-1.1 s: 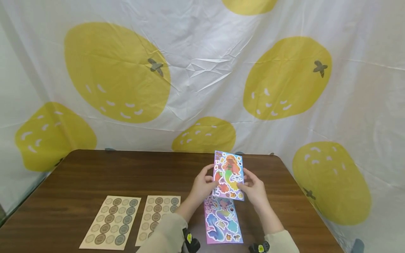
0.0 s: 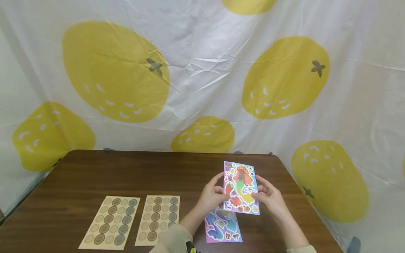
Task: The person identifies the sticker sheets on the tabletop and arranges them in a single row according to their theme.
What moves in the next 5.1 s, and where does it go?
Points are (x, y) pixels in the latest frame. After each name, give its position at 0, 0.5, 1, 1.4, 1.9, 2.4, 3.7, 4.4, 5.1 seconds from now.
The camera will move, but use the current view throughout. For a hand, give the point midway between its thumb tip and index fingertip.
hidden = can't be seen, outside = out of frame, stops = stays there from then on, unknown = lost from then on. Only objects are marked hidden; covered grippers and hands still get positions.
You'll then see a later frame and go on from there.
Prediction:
orange-haired mermaid sticker sheet: (241, 188) (247, 196) (252, 201) (255, 205) (257, 210) (258, 213) (256, 215) stops
left hand: (228, 181) (233, 187) (237, 192) (239, 197) (241, 201) (243, 204) (242, 207) stops
right hand: (253, 181) (259, 188) (262, 192) (264, 194) (266, 199) (266, 201) (264, 204) stops

